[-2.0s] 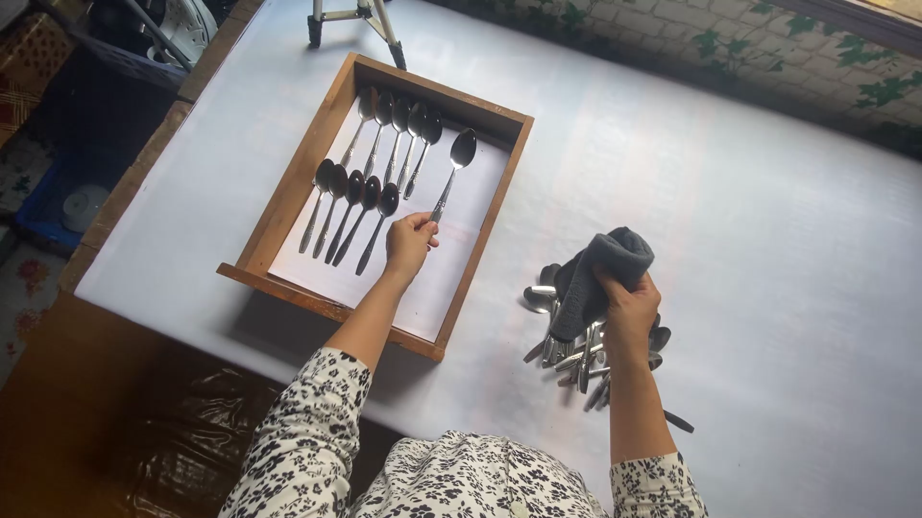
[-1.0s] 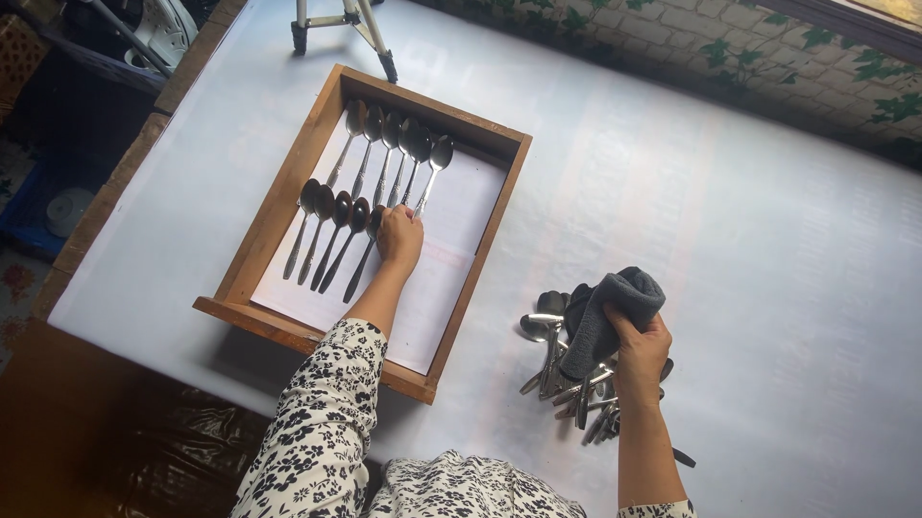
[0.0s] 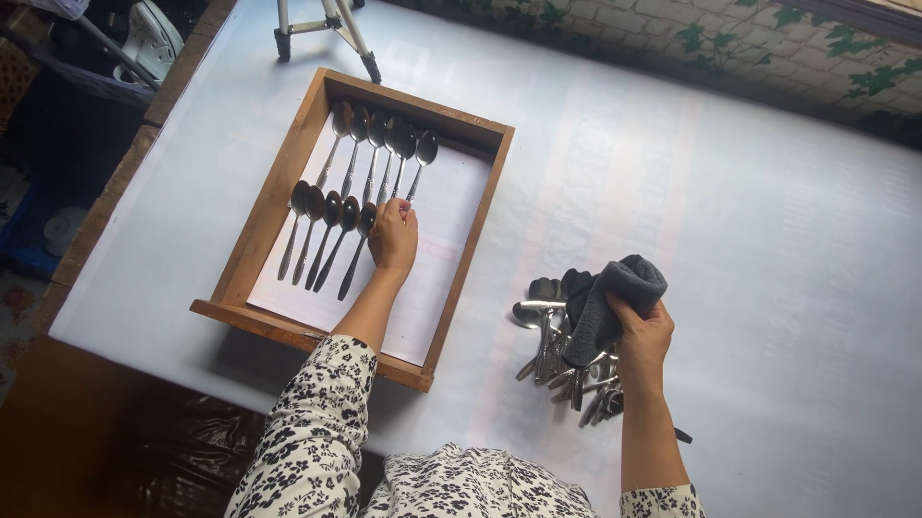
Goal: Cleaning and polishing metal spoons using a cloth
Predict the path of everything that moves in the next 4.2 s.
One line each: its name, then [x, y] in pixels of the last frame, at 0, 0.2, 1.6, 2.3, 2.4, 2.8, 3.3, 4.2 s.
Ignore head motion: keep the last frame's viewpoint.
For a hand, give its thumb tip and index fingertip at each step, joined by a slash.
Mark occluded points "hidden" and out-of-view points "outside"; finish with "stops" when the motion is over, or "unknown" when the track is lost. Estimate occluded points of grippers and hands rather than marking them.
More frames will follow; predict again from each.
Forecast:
dark grey cloth: [611, 302] [617, 305] [683, 329] [671, 321] [662, 319] [618, 321] [656, 310] [625, 324]
dark metal spoon: hidden hidden [565, 302] [569, 298] [586, 308] [599, 331] [616, 336] [610, 326]
left hand: [410, 215]/[406, 209] [422, 215]/[420, 208] [551, 341]/[549, 323] [547, 345]/[552, 347] [554, 358]/[560, 361] [573, 360]/[574, 372] [581, 364]/[577, 374] [577, 353]/[571, 363]
right hand: [600, 290]/[618, 286] [609, 292]/[627, 286] [677, 311]/[694, 311] [680, 305]/[685, 302] [679, 304]/[677, 298] [608, 312]/[623, 300] [645, 293]/[666, 293] [617, 309]/[626, 303]

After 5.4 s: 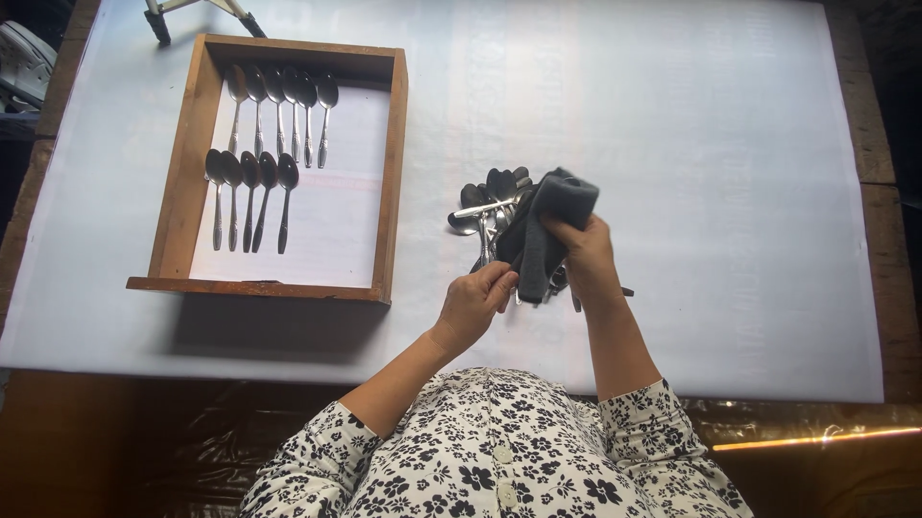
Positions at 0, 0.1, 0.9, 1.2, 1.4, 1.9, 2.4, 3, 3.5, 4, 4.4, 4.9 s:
dark grey cloth: [547, 226] [538, 235] [574, 201] [552, 216] [549, 224] [540, 228] [544, 220] [545, 216] [575, 194] [551, 217] [525, 238] [533, 234]
dark metal spoon: [536, 236] [534, 232] [542, 237] [536, 238] [533, 236] [530, 231] [531, 235] [531, 235] [538, 232] [534, 227] [524, 192] [531, 199]
left hand: [512, 274]/[512, 287] [509, 276]/[509, 289] [515, 278]/[516, 289] [514, 276]/[513, 288] [512, 275]/[512, 285] [508, 271]/[508, 281] [509, 274]/[509, 285] [509, 275]/[510, 285] [510, 278]/[512, 289] [506, 265]/[512, 271] [500, 261]/[505, 258] [508, 266]/[511, 262]
right hand: [537, 215]/[549, 209] [528, 223]/[537, 215] [559, 189]/[578, 184] [542, 207]/[557, 202] [538, 218]/[552, 207] [526, 216]/[537, 208] [534, 207]/[545, 202] [531, 204]/[545, 199] [562, 179]/[579, 185] [542, 203]/[554, 196] [513, 231]/[522, 217] [526, 221]/[534, 212]

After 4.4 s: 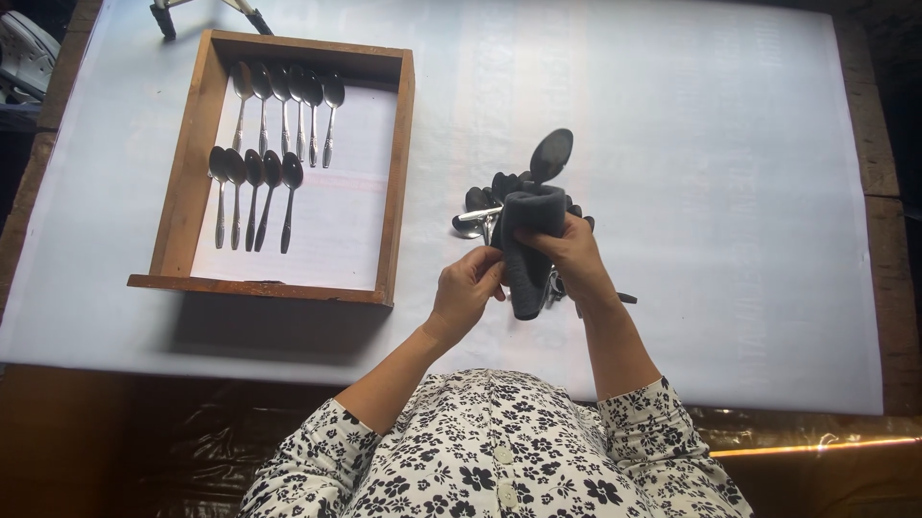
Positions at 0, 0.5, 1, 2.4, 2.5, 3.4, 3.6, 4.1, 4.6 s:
dark grey cloth: [529, 242] [536, 238] [580, 195] [578, 207] [573, 207] [547, 227] [577, 202] [558, 218] [590, 195]
dark metal spoon: [529, 197] [536, 204] [546, 231] [550, 234] [548, 233] [543, 214] [549, 230] [547, 220] [550, 236]
left hand: [504, 264]/[508, 261] [512, 269]/[515, 266] [513, 290]/[518, 284] [523, 294]/[525, 289] [517, 289]/[521, 286] [516, 283]/[514, 281] [517, 288]/[520, 283] [517, 283]/[518, 279] [519, 298]/[521, 292]
right hand: [516, 235]/[525, 221] [529, 226]/[537, 217] [570, 176]/[587, 172] [580, 178]/[585, 182] [574, 180]/[578, 180] [528, 213]/[539, 189] [571, 188]/[594, 172] [551, 203]/[564, 191] [582, 178]/[605, 175]

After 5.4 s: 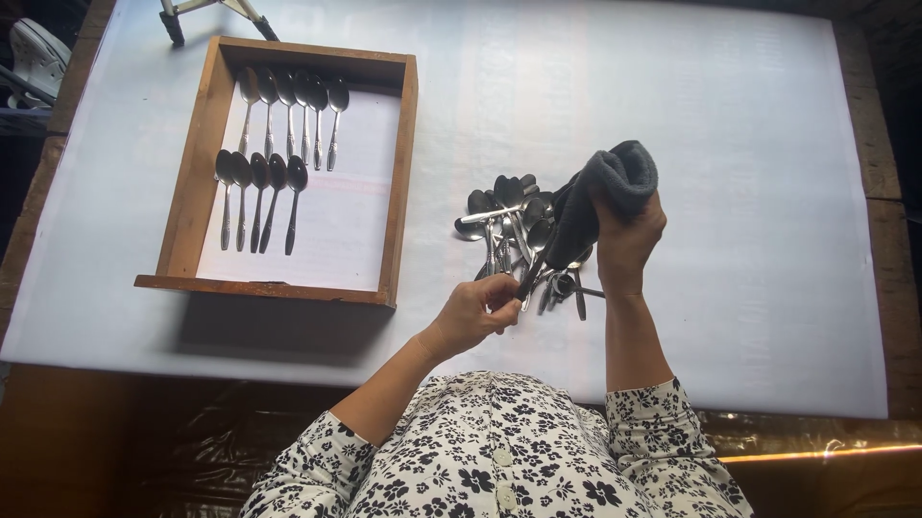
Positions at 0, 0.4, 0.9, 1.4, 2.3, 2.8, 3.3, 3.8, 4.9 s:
dark grey cloth: [594, 197] [534, 241] [585, 203] [554, 226] [565, 220] [579, 199] [581, 199] [581, 207] [555, 230]
dark metal spoon: [552, 240] [534, 198] [555, 242] [550, 207] [556, 218] [554, 231] [555, 233] [555, 233] [550, 221]
left hand: [520, 305]/[522, 298] [514, 271]/[516, 268] [523, 303]/[529, 295] [518, 273]/[523, 269] [522, 283]/[530, 277] [523, 288]/[528, 281] [521, 288]/[526, 284] [524, 290]/[528, 286] [521, 278]/[524, 277]
right hand: [590, 182]/[612, 182] [520, 234]/[530, 214] [575, 181]/[598, 171] [545, 212]/[558, 198] [562, 197]/[577, 194] [558, 207]/[597, 167] [585, 190]/[600, 177] [588, 186]/[593, 188] [547, 210]/[555, 201]

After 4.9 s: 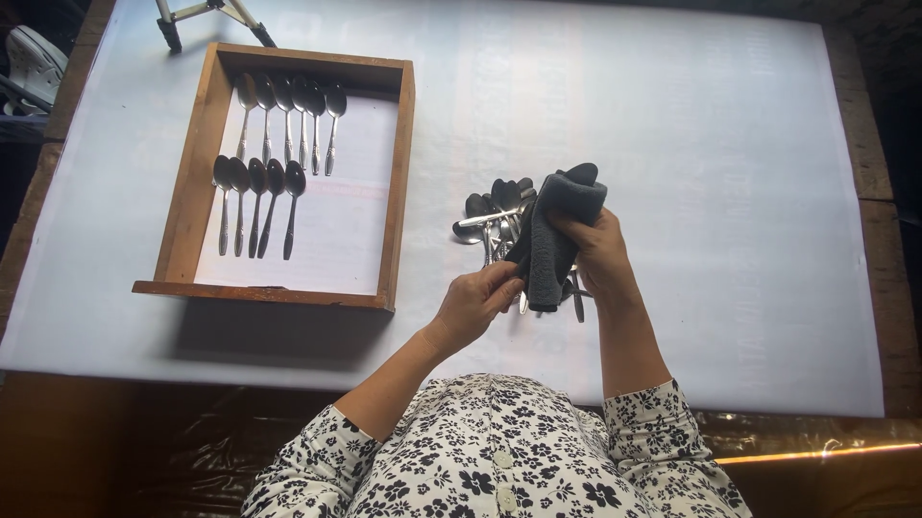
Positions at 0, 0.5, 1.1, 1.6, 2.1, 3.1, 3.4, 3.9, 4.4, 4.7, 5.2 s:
dark grey cloth: [555, 232] [577, 206] [592, 192] [554, 216] [537, 226] [563, 199] [550, 212] [585, 182] [534, 231] [587, 193] [556, 222]
dark metal spoon: [549, 223] [549, 236] [550, 233] [537, 237] [532, 228] [540, 232] [536, 231] [539, 232] [532, 215] [545, 234] [543, 230]
right hand: [546, 212]/[555, 203] [569, 186]/[587, 178] [584, 173]/[610, 163] [541, 196]/[557, 188] [528, 211]/[535, 199] [554, 175]/[570, 172] [540, 191]/[551, 190] [582, 163]/[605, 156] [530, 214]/[538, 202] [582, 176]/[602, 179] [546, 200]/[559, 193]

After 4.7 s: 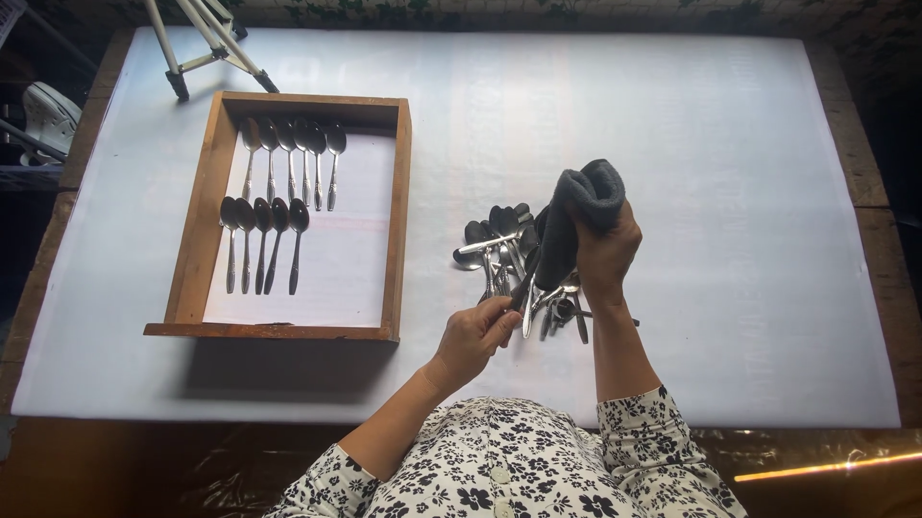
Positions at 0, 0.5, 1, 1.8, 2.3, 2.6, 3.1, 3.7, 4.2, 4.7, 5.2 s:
dark grey cloth: [575, 216] [546, 245] [548, 242] [547, 240] [577, 217] [572, 217] [532, 262] [541, 254] [584, 215] [567, 239] [534, 269]
dark metal spoon: [537, 258] [535, 253] [534, 253] [533, 250] [541, 260] [540, 256] [530, 224] [540, 224] [544, 253] [549, 235] [543, 205]
left hand: [516, 312]/[518, 311] [512, 305]/[515, 304] [512, 305]/[514, 304] [511, 300]/[515, 300] [520, 310]/[523, 310] [519, 310]/[522, 308] [510, 284]/[513, 286] [516, 282]/[521, 283] [518, 299]/[523, 301] [514, 290]/[518, 298] [513, 269]/[516, 277]
right hand: [569, 200]/[589, 202] [536, 224]/[548, 217] [539, 226]/[549, 218] [539, 225]/[549, 218] [568, 200]/[583, 188] [567, 198]/[577, 195] [524, 248]/[526, 238] [537, 237]/[544, 229] [579, 192]/[589, 185] [560, 219]/[568, 214] [519, 254]/[524, 246]

